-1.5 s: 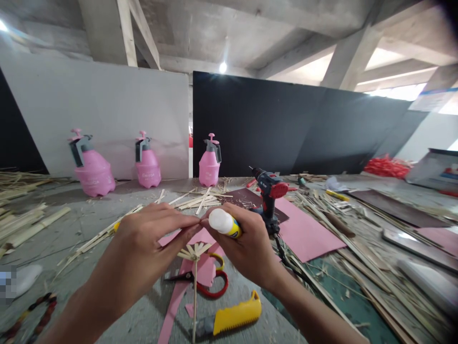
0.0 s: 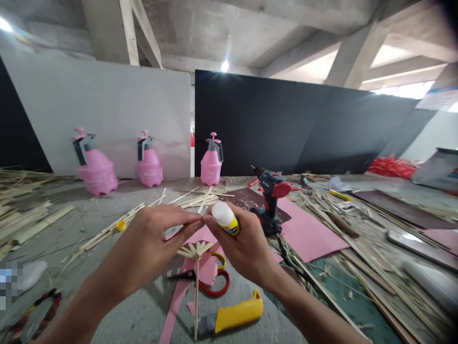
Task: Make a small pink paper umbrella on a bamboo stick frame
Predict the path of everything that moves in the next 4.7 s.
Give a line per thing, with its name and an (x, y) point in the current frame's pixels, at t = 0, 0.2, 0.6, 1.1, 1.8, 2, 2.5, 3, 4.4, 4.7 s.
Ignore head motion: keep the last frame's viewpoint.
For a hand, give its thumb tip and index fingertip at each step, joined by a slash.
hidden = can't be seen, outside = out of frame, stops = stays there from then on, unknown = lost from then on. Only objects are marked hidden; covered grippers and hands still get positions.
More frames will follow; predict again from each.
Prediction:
yellow and white glue stick: (226, 219) (225, 220) (219, 226) (218, 227) (230, 215) (228, 217) (227, 221) (240, 219) (217, 213) (217, 213)
left hand: (203, 223)/(207, 226) (202, 224)/(206, 225) (201, 220)/(203, 222) (198, 219)/(194, 227) (200, 221)/(187, 224) (200, 222)/(194, 223) (201, 226)/(208, 223) unknown
right hand: (207, 218)/(208, 226) (209, 222)/(208, 227) (208, 227)/(202, 222) (207, 227)/(201, 221) (212, 211)/(214, 219) (209, 213)/(211, 223) (205, 218)/(206, 223) (236, 220)/(240, 223) (232, 227)/(234, 223) (255, 248)/(253, 250)

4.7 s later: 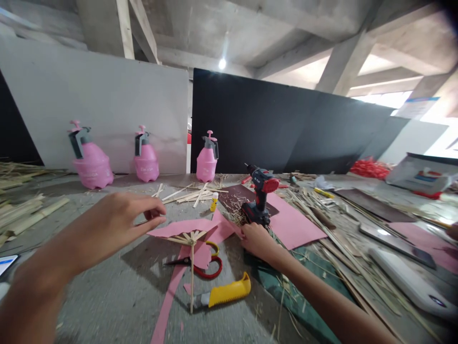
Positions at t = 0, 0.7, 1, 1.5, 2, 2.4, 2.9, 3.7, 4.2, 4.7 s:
triangular pink paper piece: (240, 233) (240, 233) (254, 245) (219, 236) (181, 191) (165, 181) (184, 236) (182, 200) (121, 173) (139, 175)
red and yellow handled scissors: (198, 262) (198, 262) (198, 262) (198, 262) (197, 263) (249, 261) (250, 205) (219, 217) (198, 236) (188, 251)
rounded pink paper scrap: (202, 256) (202, 256) (202, 256) (202, 256) (202, 256) (233, 251) (255, 271) stops
left hand: (165, 217)/(165, 220) (165, 218)/(163, 222) (166, 219)/(166, 223) (212, 215)/(213, 221) (175, 188)/(180, 180) (162, 186)/(164, 182) (177, 227)/(176, 229) (189, 195)/(183, 211) (138, 181)/(135, 181) (142, 178)/(136, 167)
right hand: (246, 238)/(244, 240) (250, 239)/(250, 241) (252, 237)/(252, 237) (222, 223)/(215, 230) (213, 260)/(204, 256) (269, 260)/(259, 262) (229, 211)/(217, 216) (191, 213)/(198, 238) (181, 249)/(184, 251) (170, 252)/(188, 276)

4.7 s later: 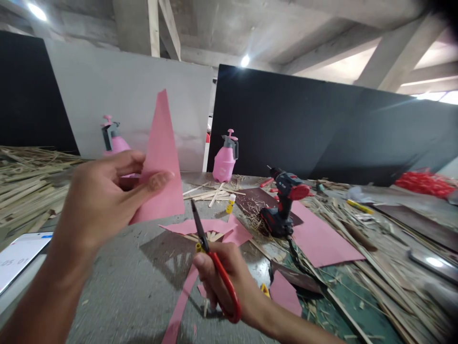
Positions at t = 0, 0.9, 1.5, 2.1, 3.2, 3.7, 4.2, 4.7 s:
triangular pink paper piece: (162, 170) (173, 171) (181, 177) (185, 181) (188, 182) (192, 186) (192, 187) (198, 192)
red and yellow handled scissors: (208, 254) (208, 258) (209, 255) (208, 252) (207, 250) (208, 246) (208, 245) (211, 240)
left hand: (168, 174)/(162, 162) (170, 168)/(160, 188) (179, 172)/(168, 192) (182, 173)/(177, 189) (186, 174)/(178, 191) (191, 178)/(184, 194) (191, 177)/(185, 194) (198, 183)/(196, 195)
right hand: (191, 253)/(206, 280) (196, 265)/(201, 274) (192, 255)/(201, 273) (190, 252)/(200, 272) (189, 250)/(200, 269) (192, 242)/(201, 264) (192, 244)/(200, 264) (197, 236)/(201, 262)

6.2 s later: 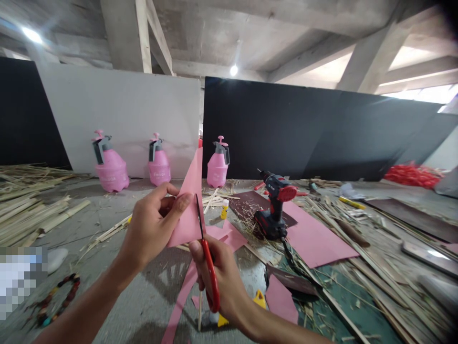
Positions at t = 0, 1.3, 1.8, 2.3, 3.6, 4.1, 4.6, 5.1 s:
triangular pink paper piece: (188, 207) (186, 217) (190, 222) (191, 226) (195, 236) (197, 240) stops
red and yellow handled scissors: (204, 243) (203, 246) (205, 244) (206, 243) (212, 235) stops
left hand: (191, 197)/(181, 206) (189, 193)/(185, 199) (193, 199)/(187, 208) (195, 202)/(188, 211) (201, 214)/(195, 224) stops
right hand: (187, 239)/(195, 263) (185, 246)/(193, 266) (191, 239)/(196, 264) (189, 240)/(197, 261) (197, 231)/(199, 253) (200, 231)/(203, 255) (197, 233)/(200, 252) (192, 239)/(200, 253)

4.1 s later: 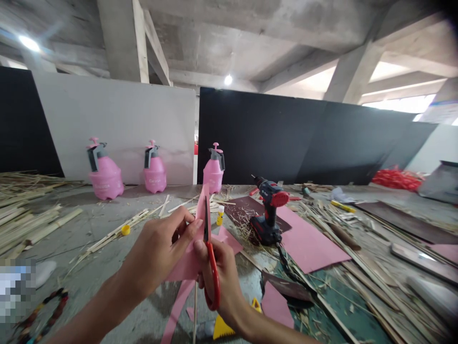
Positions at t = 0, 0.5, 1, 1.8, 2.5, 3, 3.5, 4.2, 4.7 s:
triangular pink paper piece: (191, 247) (188, 249) (187, 249) (169, 244) (155, 236) (151, 251) (165, 268) (182, 278) (183, 277)
red and yellow handled scissors: (208, 245) (206, 243) (205, 245) (199, 248) (200, 252) (199, 258) (201, 253) (202, 248) (202, 249)
narrow pink paper strip: hidden hidden hidden (185, 194) (171, 204) (175, 223) (186, 255) hidden hidden
left hand: (197, 223)/(192, 233) (197, 224)/(188, 234) (194, 223)/(189, 231) (170, 200)/(170, 207) (165, 198)/(165, 197) (170, 200)/(173, 207) (183, 208)/(185, 215) (193, 226)/(185, 241) (190, 227)/(182, 240)
right hand: (194, 238)/(198, 263) (191, 241)/(195, 260) (187, 247)/(195, 261) (181, 250)/(193, 262) (183, 254)/(194, 270) (182, 263)/(186, 275) (191, 252)/(192, 276) (189, 247)/(199, 273) (183, 248)/(200, 274)

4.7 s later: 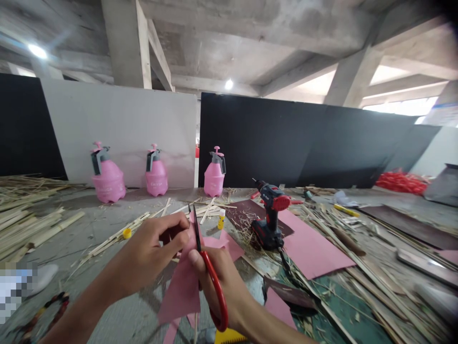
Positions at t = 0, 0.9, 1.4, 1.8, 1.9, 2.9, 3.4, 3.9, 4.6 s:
triangular pink paper piece: (183, 282) (146, 296) (128, 287) stops
red and yellow handled scissors: (203, 254) (200, 255) (251, 278) (248, 273) (246, 274) (242, 276) stops
narrow pink paper strip: hidden (187, 331) (187, 331) (207, 337) (210, 337) (190, 245) (189, 243) (189, 244) (199, 234)
left hand: (191, 232)/(182, 245) (161, 235)/(149, 247) unknown
right hand: (183, 253)/(201, 280) (181, 257)/(205, 277) (264, 284)/(262, 289) (267, 283)/(256, 281) (264, 280)/(254, 281) (199, 241)/(196, 240) (203, 234)/(211, 233) (205, 239)/(208, 238) (212, 239)/(207, 242)

